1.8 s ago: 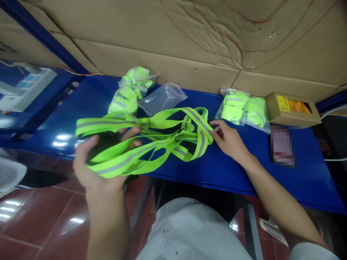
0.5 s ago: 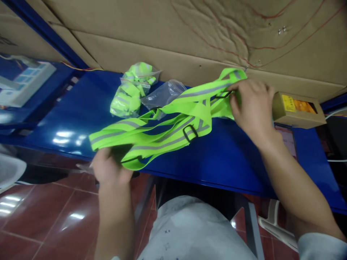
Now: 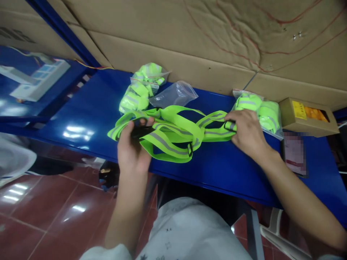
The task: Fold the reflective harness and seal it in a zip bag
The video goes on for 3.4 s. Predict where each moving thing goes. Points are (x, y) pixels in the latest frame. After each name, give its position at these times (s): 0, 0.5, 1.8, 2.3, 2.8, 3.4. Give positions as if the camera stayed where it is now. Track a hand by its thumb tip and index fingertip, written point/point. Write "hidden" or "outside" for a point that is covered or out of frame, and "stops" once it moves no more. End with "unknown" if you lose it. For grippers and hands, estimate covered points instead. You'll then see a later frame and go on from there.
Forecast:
neon green reflective harness: (173, 132) (208, 133) (229, 136) (228, 135) (228, 137) (224, 140)
left hand: (134, 120)/(137, 123) (186, 136)/(192, 124) (224, 133)/(227, 105) (216, 137)/(222, 124) (214, 135)/(220, 129) (210, 133)/(220, 125)
right hand: (236, 131)/(221, 120) (190, 162)/(192, 135) (221, 137)/(230, 114) (223, 140)/(227, 118) (221, 141)/(221, 126) (222, 142)/(225, 125)

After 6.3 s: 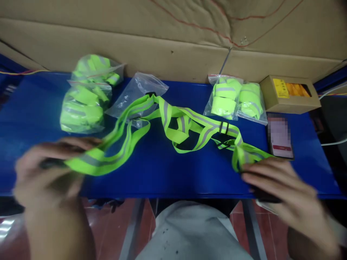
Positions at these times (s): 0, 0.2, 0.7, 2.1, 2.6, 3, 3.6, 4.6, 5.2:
neon green reflective harness: (179, 129) (190, 139) (187, 151) (194, 127) (194, 128) (192, 130) (198, 131) (189, 133) (197, 139)
right hand: (257, 185)/(243, 174) (221, 188)/(204, 177) (199, 182)/(185, 174) (206, 151)/(212, 147) (208, 151)/(215, 149) (216, 138)/(209, 150) (231, 129)/(217, 129) (210, 156)/(207, 127) (227, 133)/(224, 116)

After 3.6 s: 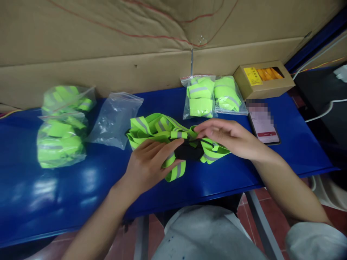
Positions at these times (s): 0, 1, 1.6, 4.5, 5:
neon green reflective harness: (173, 140) (167, 143) (173, 149) (128, 141) (151, 130)
left hand: (183, 158)/(184, 142) (181, 155)/(176, 135) (155, 138)/(144, 161) unknown
right hand: (202, 132)/(193, 133) (194, 160)/(183, 133) (203, 135)/(195, 119) (166, 158)/(169, 146) (211, 117)/(213, 103)

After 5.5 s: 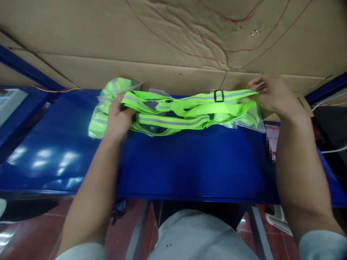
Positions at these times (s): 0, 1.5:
neon green reflective harness: (187, 111) (170, 133)
right hand: (243, 100)/(246, 86) (185, 111)/(187, 108)

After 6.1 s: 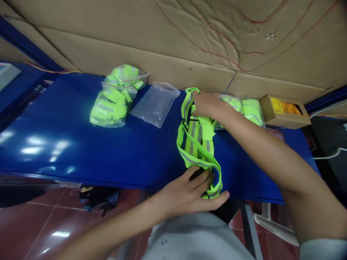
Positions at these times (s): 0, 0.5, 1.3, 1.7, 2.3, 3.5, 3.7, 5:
neon green reflective harness: (198, 141) (195, 134) (191, 138) (190, 139) (186, 142) (192, 130) (190, 133) (186, 141)
left hand: (208, 194)/(225, 193) (199, 189)/(214, 187) (193, 185)/(190, 170) (188, 159)/(192, 157) (193, 112)/(186, 101) (191, 150)/(198, 151) (180, 177)/(186, 174) (194, 198)/(187, 182)
right hand: (193, 114)/(192, 97) (198, 88)/(192, 88) (197, 98)/(198, 100) (194, 118)/(197, 106) (200, 105)/(191, 100) (208, 105)/(207, 107) (209, 100)/(207, 99) (190, 125)/(184, 129)

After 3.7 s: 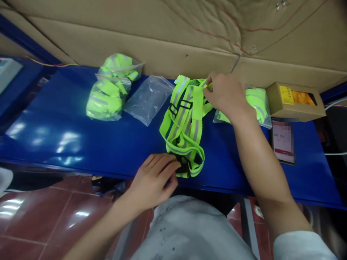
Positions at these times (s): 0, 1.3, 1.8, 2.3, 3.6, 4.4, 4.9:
neon green reflective harness: (185, 126) (180, 134) (186, 123) (185, 123) (182, 127) (192, 124) (197, 137)
left hand: (174, 171)/(180, 167) (187, 192)/(181, 176) (182, 160)/(183, 151) (174, 159)/(169, 156) (120, 148)/(110, 129) (113, 101)/(131, 96) (153, 117)/(162, 105)
right hand: (207, 90)/(205, 89) (183, 117)/(177, 122) (196, 142)/(200, 148) (207, 131)/(205, 128) (228, 128)/(222, 119) (273, 93)/(256, 108) (243, 134)/(240, 117)

